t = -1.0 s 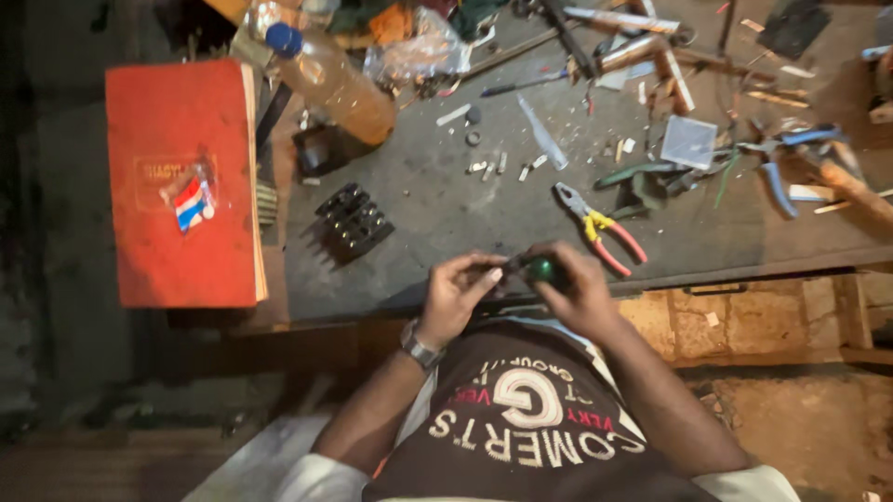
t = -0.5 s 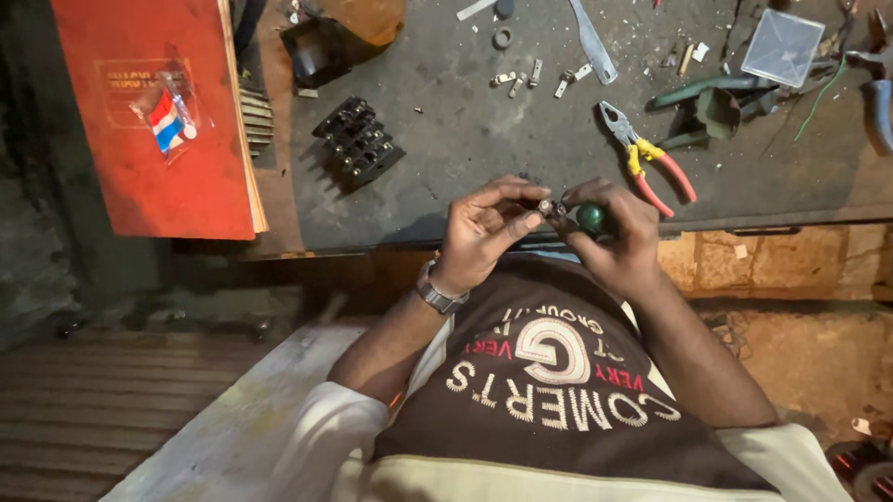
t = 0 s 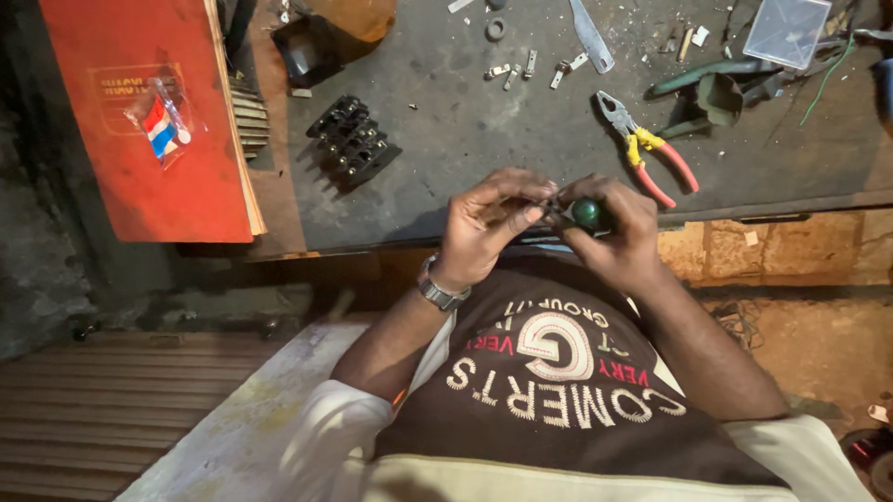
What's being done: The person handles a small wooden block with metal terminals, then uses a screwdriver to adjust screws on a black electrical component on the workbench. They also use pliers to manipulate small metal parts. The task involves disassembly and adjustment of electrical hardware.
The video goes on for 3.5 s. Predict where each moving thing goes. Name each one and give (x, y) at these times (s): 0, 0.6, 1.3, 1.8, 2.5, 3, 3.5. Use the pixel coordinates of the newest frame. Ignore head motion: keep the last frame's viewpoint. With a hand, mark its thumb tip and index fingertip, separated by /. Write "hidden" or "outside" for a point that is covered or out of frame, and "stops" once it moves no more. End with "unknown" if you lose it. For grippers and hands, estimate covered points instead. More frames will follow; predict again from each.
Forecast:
green-handled screwdriver: (585, 213) (626, 196) (611, 157) (596, 146) (564, 145) (573, 162) (571, 159)
small dark block with metal terminals: (546, 208) (491, 162) (499, 149) (499, 150) (498, 148) (476, 134) (477, 143)
left hand: (535, 211)/(543, 194) (499, 159)/(505, 145) (512, 150)/(506, 139) (508, 152)/(499, 148) (508, 151)/(499, 137) (481, 131)/(462, 96) (478, 126)/(463, 95)
right hand: (561, 222)/(571, 198) (595, 187)/(599, 172) (598, 165)/(661, 154) (574, 149)/(625, 134) (560, 157)/(581, 137) (582, 174)/(610, 170) (576, 169)/(604, 164)

